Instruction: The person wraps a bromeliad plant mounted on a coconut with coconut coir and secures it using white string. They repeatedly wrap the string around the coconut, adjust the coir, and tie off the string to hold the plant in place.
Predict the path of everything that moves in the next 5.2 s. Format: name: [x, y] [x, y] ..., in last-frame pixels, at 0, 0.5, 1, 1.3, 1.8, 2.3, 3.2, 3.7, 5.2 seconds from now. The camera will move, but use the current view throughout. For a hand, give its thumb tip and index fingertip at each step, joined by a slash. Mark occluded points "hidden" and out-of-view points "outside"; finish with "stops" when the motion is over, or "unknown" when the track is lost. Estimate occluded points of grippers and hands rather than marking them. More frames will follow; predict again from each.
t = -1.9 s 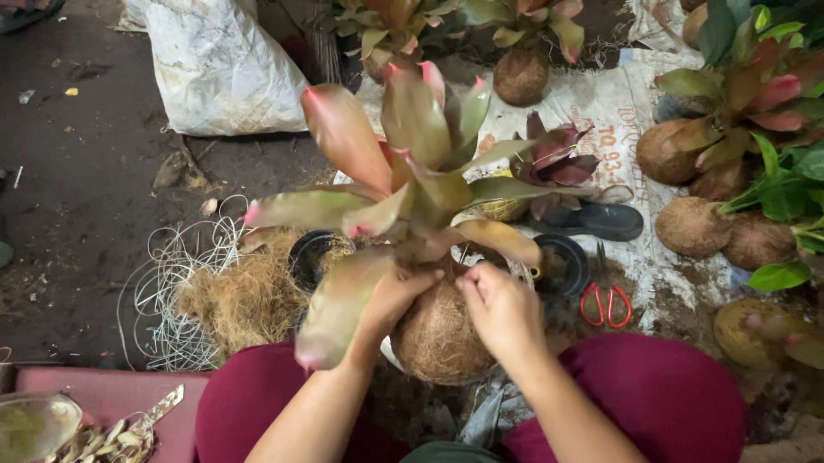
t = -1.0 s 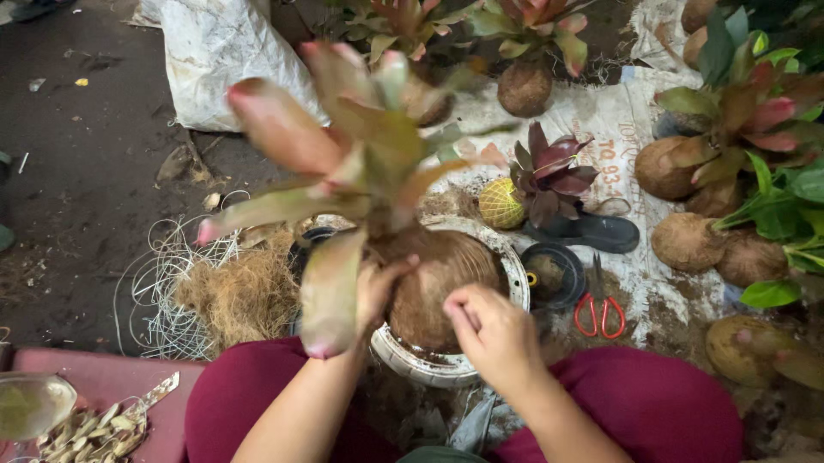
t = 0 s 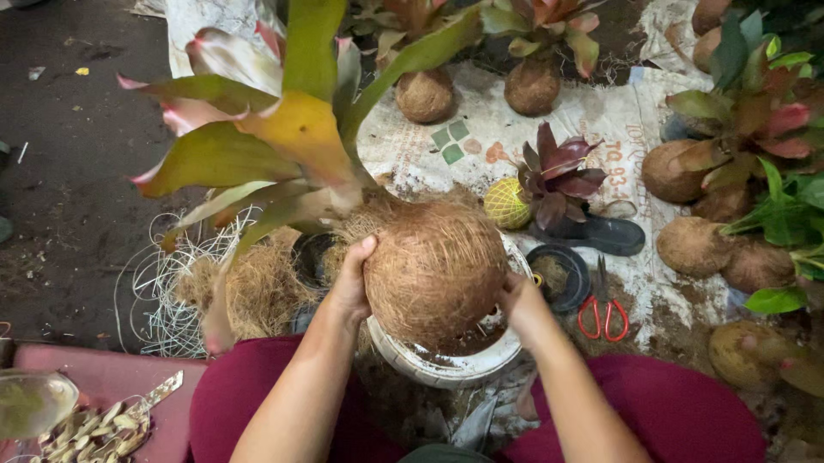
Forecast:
pink-tipped bromeliad on a coir-wrapped ball: [429, 264] [453, 289] [439, 265] [437, 263] [448, 278] [448, 282] [458, 275] [460, 267] [449, 294]
left hand: [369, 238]/[408, 234] [433, 278]/[425, 259] [404, 239]/[412, 234] [381, 236]/[417, 237] [408, 257]/[417, 247] [416, 264]/[416, 255] [437, 282]/[411, 244] [452, 267]/[432, 231] [417, 290]/[413, 243]
right hand: [497, 287]/[485, 276] [506, 242]/[502, 237] [404, 381]/[407, 383] [441, 325]/[439, 322] [523, 252]/[518, 257] [511, 243]/[508, 249] [493, 224]/[490, 204] [481, 262]/[488, 266] [508, 275]/[505, 273]

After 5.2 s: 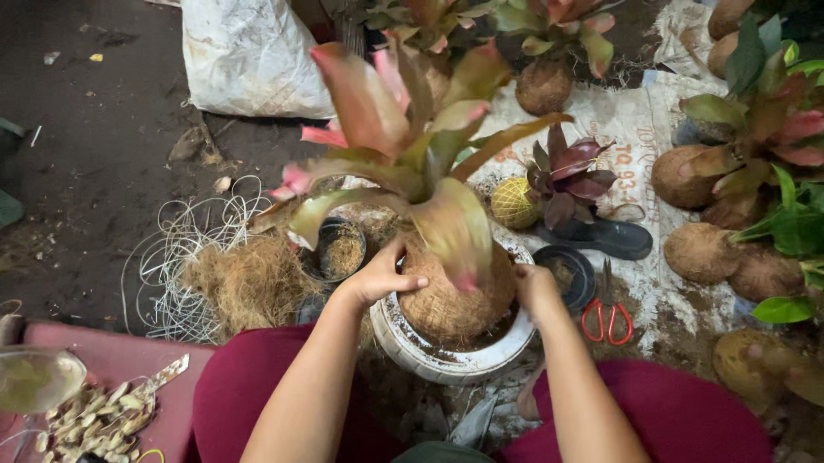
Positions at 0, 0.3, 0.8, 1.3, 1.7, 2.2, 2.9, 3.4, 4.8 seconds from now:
pink-tipped bromeliad on a coir-wrapped ball: [455, 288] [462, 280] [469, 256] [467, 256] [462, 276] [462, 273] [471, 268] [460, 274] [469, 269]
left hand: [423, 283]/[420, 236] [450, 296]/[435, 230] [457, 254]/[432, 227] [452, 249]/[434, 217] [445, 283]/[435, 231] [465, 281]/[449, 225] [456, 260]/[443, 228] [443, 274]/[437, 229] [453, 263]/[443, 232]
right hand: [513, 272]/[509, 270] [519, 232]/[515, 232] [456, 311]/[450, 325] [456, 329]/[452, 331] [531, 277]/[531, 271] [482, 276]/[477, 279] [447, 337]/[444, 340] [532, 262]/[529, 253] [453, 344]/[445, 352]

